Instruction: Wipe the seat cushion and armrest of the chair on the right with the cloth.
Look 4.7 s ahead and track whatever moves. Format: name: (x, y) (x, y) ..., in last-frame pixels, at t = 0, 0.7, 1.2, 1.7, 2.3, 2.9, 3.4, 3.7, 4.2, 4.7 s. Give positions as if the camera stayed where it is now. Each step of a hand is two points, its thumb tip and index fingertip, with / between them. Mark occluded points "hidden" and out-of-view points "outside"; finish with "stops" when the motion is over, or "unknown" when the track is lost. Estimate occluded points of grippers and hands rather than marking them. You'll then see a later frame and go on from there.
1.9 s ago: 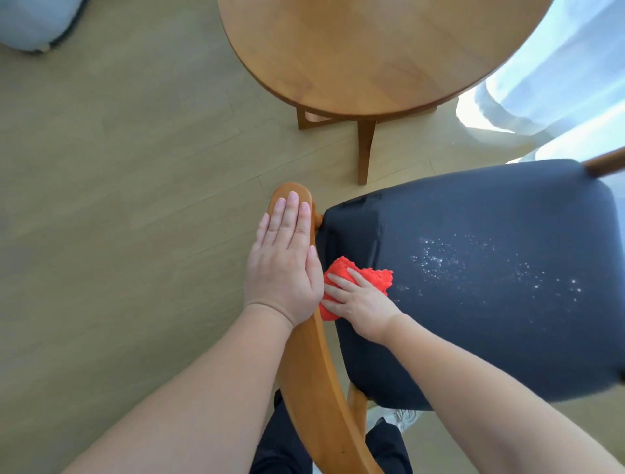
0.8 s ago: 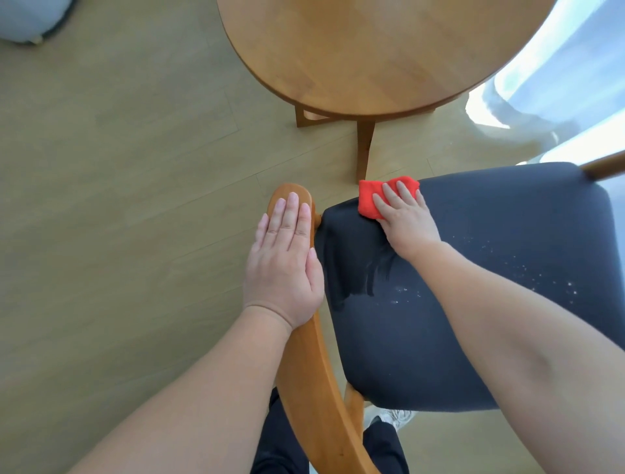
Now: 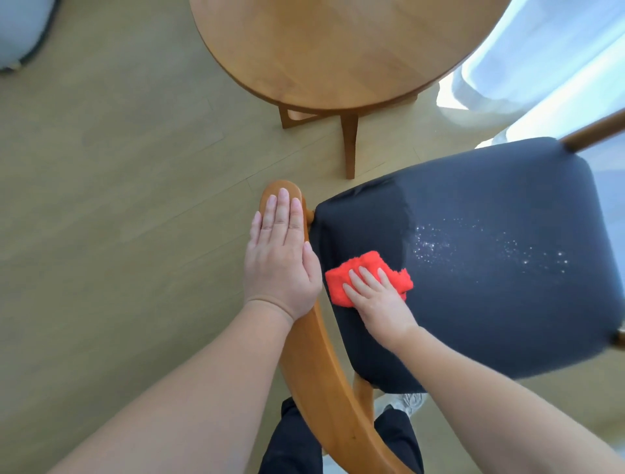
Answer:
red cloth: (365, 278) (365, 307) (387, 264) (427, 214) (407, 323) (362, 293) (371, 309) (423, 374) (391, 308) (431, 342)
left hand: (304, 238)/(291, 198) (321, 311)/(302, 267) (319, 313)/(299, 267) stops
right hand: (372, 323)/(353, 297) (367, 335)/(338, 315) (419, 287)/(391, 273) (417, 236)/(414, 212) (419, 359)/(400, 346) (376, 309)/(371, 303) (363, 339)/(340, 322) (446, 404)/(408, 396) (417, 322)/(395, 319) (461, 378)/(430, 367)

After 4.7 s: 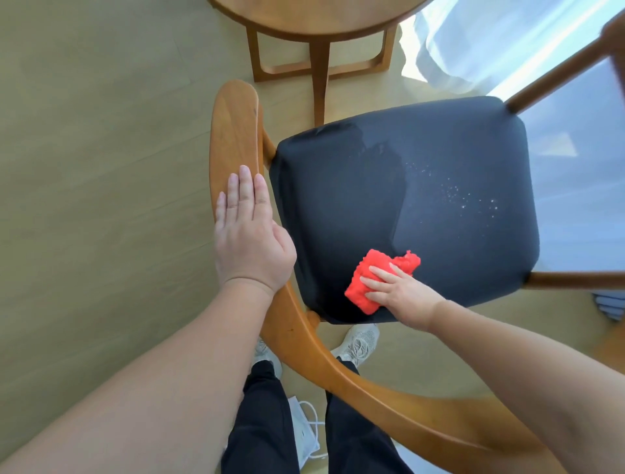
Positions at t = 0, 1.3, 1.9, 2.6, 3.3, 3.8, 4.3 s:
red cloth: (377, 279) (392, 171) (363, 132) (460, 100) (385, 155) (489, 165) (470, 151)
left hand: (269, 219)/(253, 172) (309, 122)/(325, 109) (334, 106)/(338, 110) (329, 153)/(363, 138) (330, 164)/(358, 145) (333, 174)/(349, 145) (350, 183)/(379, 160)
right hand: (399, 309)/(373, 301) (402, 179)/(392, 181) (356, 153)/(349, 132) (464, 115)/(458, 101) (391, 175)/(376, 166) (487, 185)/(476, 170) (465, 157)/(470, 151)

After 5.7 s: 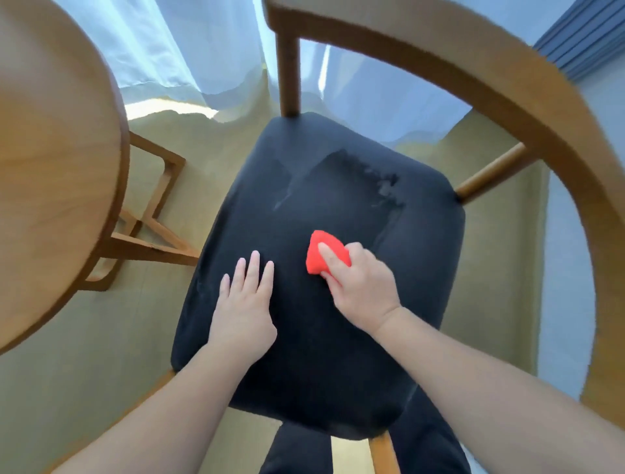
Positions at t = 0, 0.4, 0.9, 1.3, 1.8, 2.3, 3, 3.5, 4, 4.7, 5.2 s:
red cloth: (327, 253) (314, 296) (427, 289) (429, 262) (383, 226) (433, 247) (399, 191) (398, 178) (459, 250) (425, 174) (381, 141)
left hand: (258, 305)/(266, 252) (246, 302)/(275, 252) (238, 294)/(278, 256) (247, 293)/(279, 254) (246, 296)/(280, 255) (242, 295)/(280, 253) (280, 286)/(310, 245) (283, 288)/(308, 245) (281, 290)/(306, 246) (234, 289)/(265, 244) (230, 287)/(267, 245)
right hand: (328, 266)/(326, 241) (341, 315)/(320, 286) (422, 292)/(432, 274) (419, 266)/(437, 246) (375, 257)/(384, 224) (432, 248)/(442, 229) (397, 193)/(412, 172) (397, 189)/(406, 163) (471, 241)/(463, 238) (431, 163)/(434, 167) (378, 151)/(384, 148)

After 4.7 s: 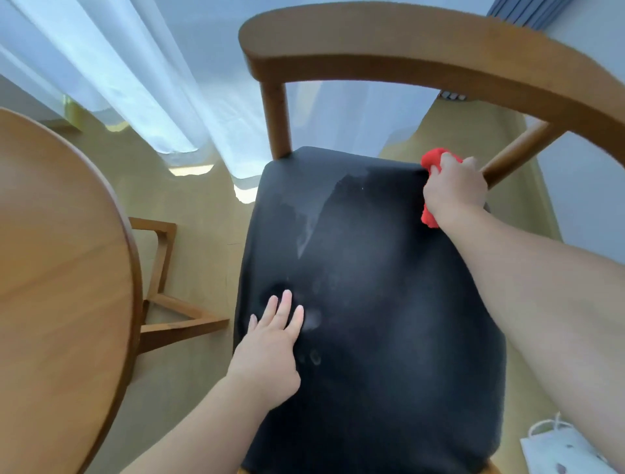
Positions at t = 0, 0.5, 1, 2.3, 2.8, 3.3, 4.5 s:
red cloth: (436, 176) (382, 156) (290, 160) (272, 369) (230, 343) (259, 469) hidden
left hand: (284, 354)/(300, 295) (279, 353)/(301, 294) (277, 348)/(301, 293) (188, 417)/(205, 360) (168, 451)/(182, 386) outside/(105, 425) unknown
right hand: (441, 164)/(442, 167) (383, 167)/(387, 162) (297, 173)/(293, 162) (299, 395)/(273, 381) (251, 354)/(232, 345) outside/(236, 418) unknown

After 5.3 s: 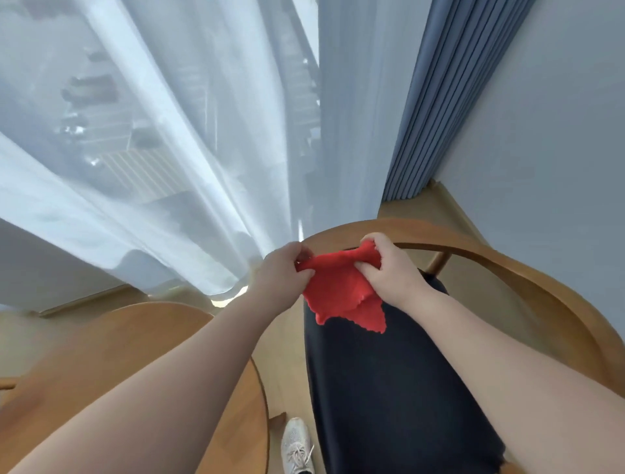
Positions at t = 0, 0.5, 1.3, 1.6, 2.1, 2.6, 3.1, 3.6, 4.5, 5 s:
red cloth: (342, 285) (316, 250) (346, 235) (366, 233) (407, 231) (458, 240) (485, 251) (512, 274) (571, 319) (583, 334)
left hand: (309, 273)/(315, 258) (292, 246)/(295, 236) (306, 251)/(313, 242) (322, 247)/(329, 239) (371, 243)/(370, 230) (376, 240)/(378, 221) (375, 241)/(377, 223) (405, 283)/(416, 274) (444, 354)/(460, 346) (451, 381)/(465, 371)
right hand: (356, 259)/(357, 244) (317, 245)/(319, 217) (332, 259)/(331, 223) (352, 256)/(352, 217) (388, 251)/(392, 214) (435, 254)/(449, 216) (461, 259)/(480, 231) (493, 273)/(506, 242) (558, 313)/(592, 285) (572, 329)/(613, 303)

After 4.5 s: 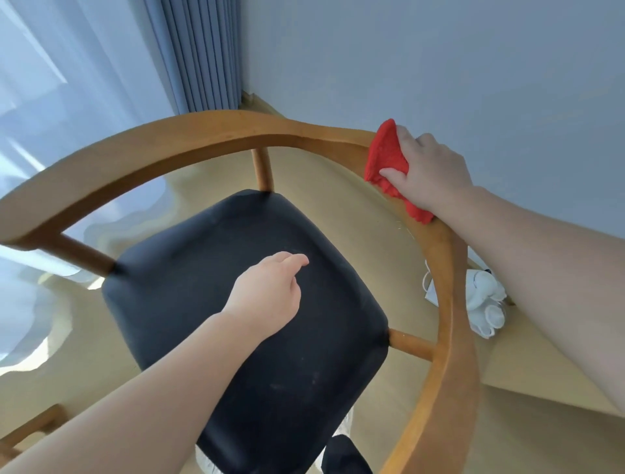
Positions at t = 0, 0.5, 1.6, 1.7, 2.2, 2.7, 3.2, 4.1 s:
red cloth: (394, 168) (407, 178) (443, 286) (442, 295) (439, 363) (409, 456) outside outside
left hand: (289, 271)/(306, 251) (309, 298)/(321, 276) (265, 412)/(282, 380) (260, 421)/(278, 389) outside/(264, 441) outside outside outside/(258, 444)
right hand: (381, 167)/(399, 122) (397, 177)/(419, 133) (435, 288)/(478, 256) (435, 295)/(477, 264) (438, 358)/(463, 327) (402, 462)/(403, 420) outside outside

